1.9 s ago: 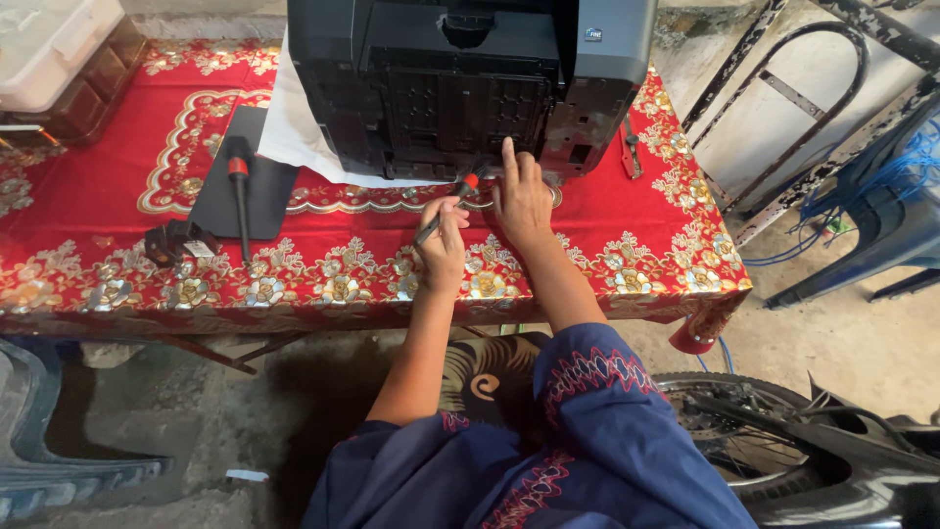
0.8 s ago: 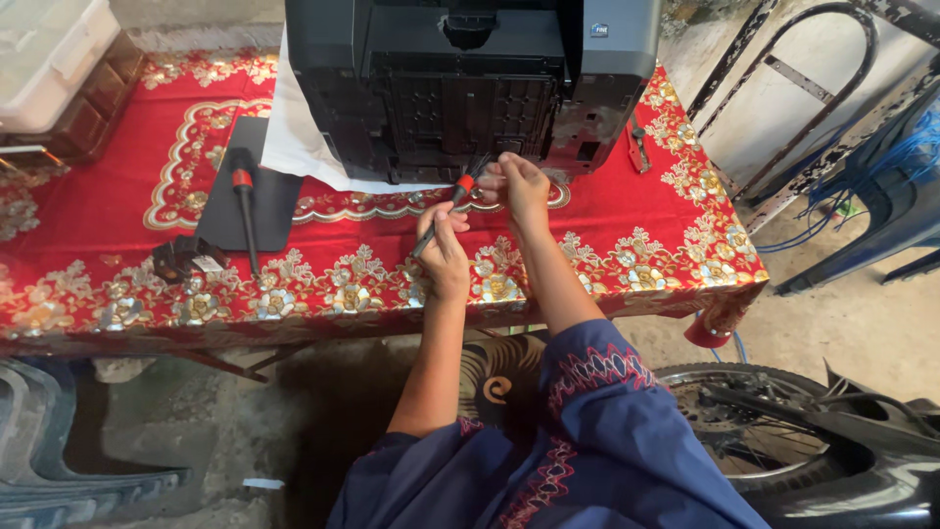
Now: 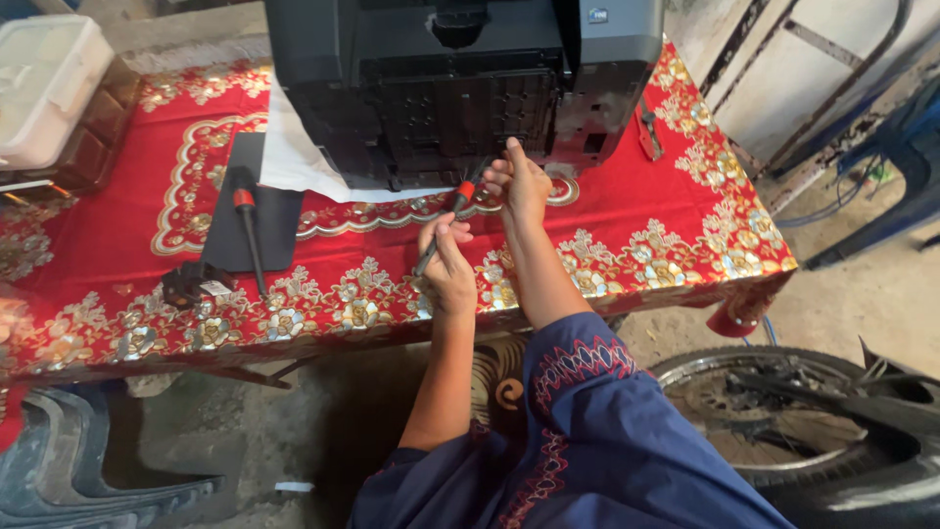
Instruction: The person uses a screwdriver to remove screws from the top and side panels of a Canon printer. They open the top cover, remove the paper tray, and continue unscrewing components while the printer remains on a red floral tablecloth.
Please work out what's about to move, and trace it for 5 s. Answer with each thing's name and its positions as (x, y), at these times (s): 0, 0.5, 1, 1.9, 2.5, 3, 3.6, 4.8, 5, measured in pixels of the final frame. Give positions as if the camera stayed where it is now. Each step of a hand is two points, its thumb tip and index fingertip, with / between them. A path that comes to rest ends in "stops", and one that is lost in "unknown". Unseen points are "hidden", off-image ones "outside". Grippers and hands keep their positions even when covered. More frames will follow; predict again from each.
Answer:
black detailing brush with red collar: (448, 220) (491, 204) (533, 217) (554, 168) (552, 166) (558, 177) (549, 182) (391, 216) (359, 227)
left hand: (445, 229)/(452, 218) (490, 215)/(496, 202) (543, 212)/(545, 205) (559, 176)/(560, 168) (557, 173)/(559, 165) (560, 178)/(563, 168) (554, 187)/(555, 175) (399, 223)/(401, 213) (366, 228)/(365, 216)
right hand: (514, 143)/(506, 156) (568, 161)/(560, 159) (608, 187)/(583, 164) (602, 157)/(574, 146) (599, 152)/(575, 141) (603, 152)/(579, 141) (601, 154)/(579, 142) (520, 170)/(516, 166) (474, 154)/(467, 163)

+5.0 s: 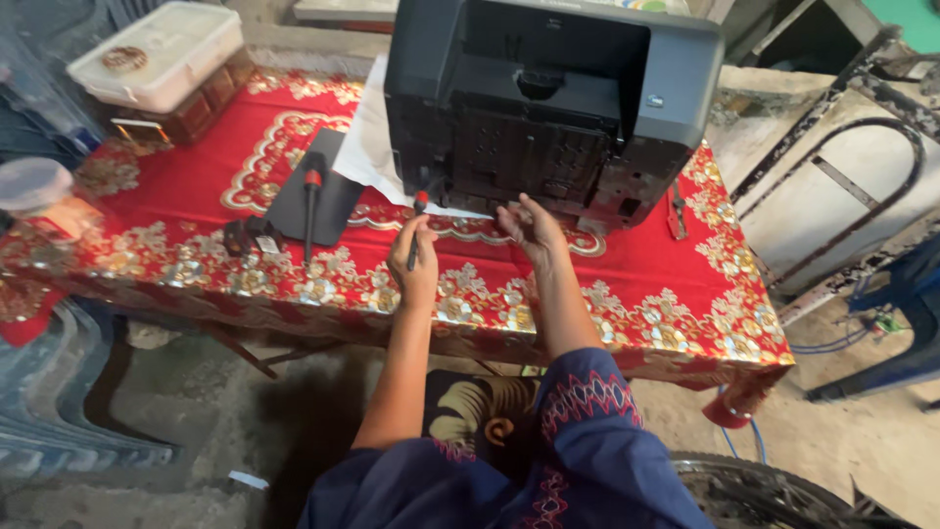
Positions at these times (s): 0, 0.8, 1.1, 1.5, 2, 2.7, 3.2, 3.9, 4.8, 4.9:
black detailing brush with red collar: (417, 223) (418, 233) (422, 234) (421, 233) (419, 233) (422, 231) (427, 229) (424, 226) (443, 256) (448, 261)
black Canon printer: (540, 110) (540, 110) (540, 110) (538, 116) (557, 119) (555, 113) (562, 114) (559, 112) (579, 134) (583, 139)
left hand: (422, 226)/(425, 216) (422, 235)/(429, 226) (423, 234)/(430, 227) (420, 235)/(430, 229) (408, 234)/(418, 230) (411, 227)/(423, 225) (413, 224)/(425, 220) (412, 223)/(424, 219) (438, 263)/(448, 255) (439, 261)/(450, 254)
right hand: (525, 195)/(516, 202) (541, 191)/(521, 193) (541, 198)/(527, 198) (539, 206)/(531, 204) (565, 206)/(551, 203) (563, 196)/(548, 193) (566, 196)/(552, 191) (570, 195)/(555, 201) (579, 230)/(549, 237) (581, 233)/(551, 241)

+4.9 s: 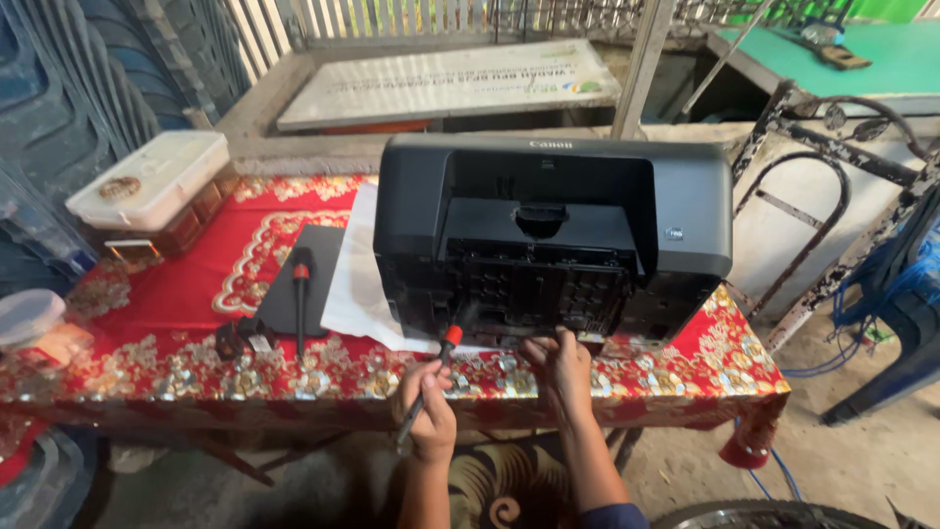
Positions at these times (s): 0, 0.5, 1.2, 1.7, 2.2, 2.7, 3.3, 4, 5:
black detailing brush with red collar: (436, 367) (451, 373) (439, 354) (436, 364) (439, 362) (436, 365) (446, 367) (449, 385) (447, 379)
black Canon printer: (546, 242) (547, 242) (545, 243) (546, 245) (549, 250) (546, 251) (543, 251) (534, 259) (532, 255)
left hand: (427, 369)/(437, 360) (450, 366)/(455, 362) (442, 362)/(443, 354) (440, 365)/(442, 353) (443, 362)/(441, 350) (442, 369)/(443, 358) (447, 380)/(448, 369) (452, 387)/(455, 375) (444, 392)/(448, 380)
right hand: (561, 326)/(534, 336) (564, 326)/(539, 344) (562, 328)/(531, 339) (564, 329)/(530, 342) (565, 331)/(531, 345) (566, 339)/(535, 350) (562, 341)/(531, 354) stops

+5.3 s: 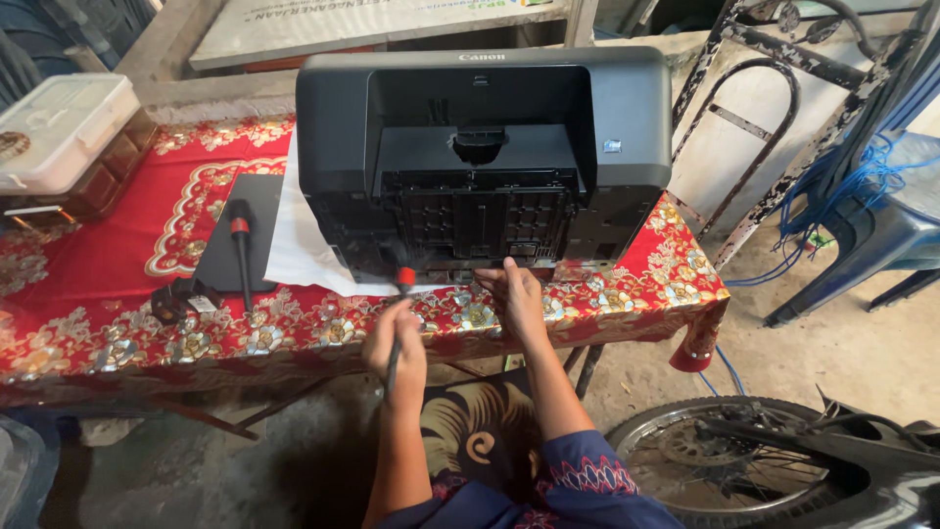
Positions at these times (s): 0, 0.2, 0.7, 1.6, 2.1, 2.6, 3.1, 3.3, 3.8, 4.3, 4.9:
black detailing brush with red collar: (401, 310) (390, 316) (386, 310) (359, 306) (356, 331) (382, 340) (414, 338) (403, 334) (444, 336) (450, 335) (389, 328)
black Canon printer: (482, 168) (480, 174) (483, 178) (493, 162) (493, 173) (489, 182) (483, 186) (483, 189) (486, 187) (482, 183) (475, 181)
left hand: (398, 322)/(401, 310) (395, 321)/(396, 309) (393, 308)/(394, 295) (366, 317)/(368, 305) (359, 324)/(363, 312) (384, 340)/(391, 331) (413, 343)/(417, 332) (410, 339)/(416, 329) (445, 344)/(448, 337) (446, 342)/(450, 334) (398, 331)/(405, 317)
right hand: (511, 261)/(483, 274) (512, 261)/(484, 274) (510, 265)/(483, 280) (512, 262)/(490, 275) (513, 264)/(488, 279) (508, 271)/(485, 285) (504, 276)/(485, 291) stops

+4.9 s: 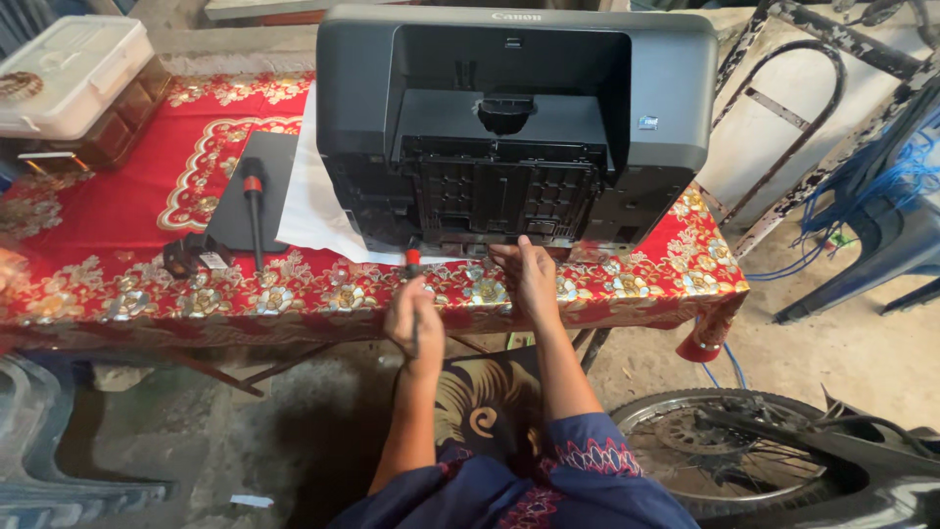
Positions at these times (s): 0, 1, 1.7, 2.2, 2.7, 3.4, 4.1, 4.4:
black detailing brush with red collar: (414, 287) (453, 285) (461, 280) (428, 280) (415, 275) (452, 280) (430, 278) (410, 278)
left hand: (423, 290)/(431, 277) (456, 292)/(462, 283) (458, 291)/(464, 282) (432, 284)/(441, 271) (422, 274)/(424, 262) (458, 289)/(465, 278) (437, 285)/(443, 273) (420, 277)/(422, 266)

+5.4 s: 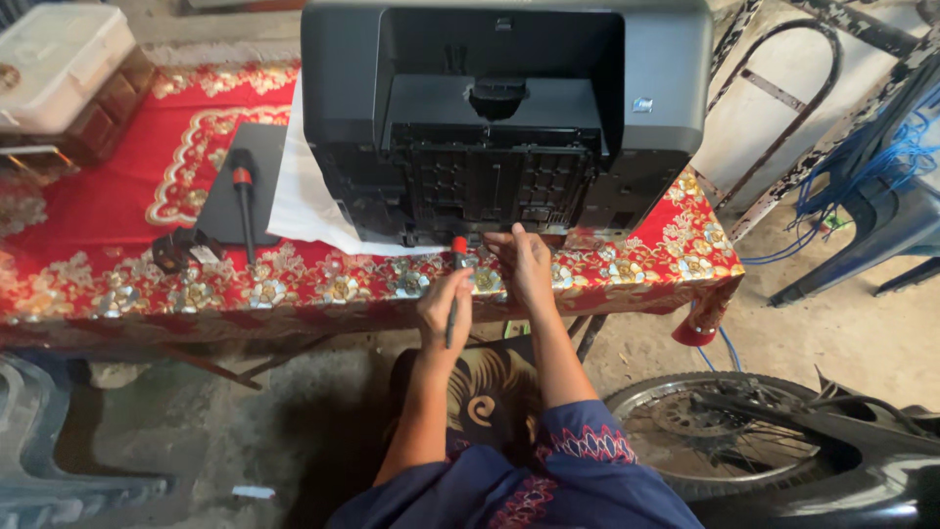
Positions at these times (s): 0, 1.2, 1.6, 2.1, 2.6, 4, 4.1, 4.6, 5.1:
black detailing brush with red collar: (457, 275) (459, 287) (483, 296) (517, 279) (503, 268) (389, 262) stops
left hand: (457, 283)/(461, 272) (458, 297)/(466, 283) (490, 305)/(496, 289) (520, 282)/(520, 266) (504, 280)/(505, 266) (395, 264)/(390, 255) (396, 262)/(391, 251) (402, 260)/(398, 250) (400, 252)/(393, 242)
right hand: (521, 226)/(505, 240) (514, 231)/(501, 237) (520, 254)/(509, 254) (541, 246)/(544, 237) (542, 250)/(541, 240) (463, 193)/(486, 149) stops

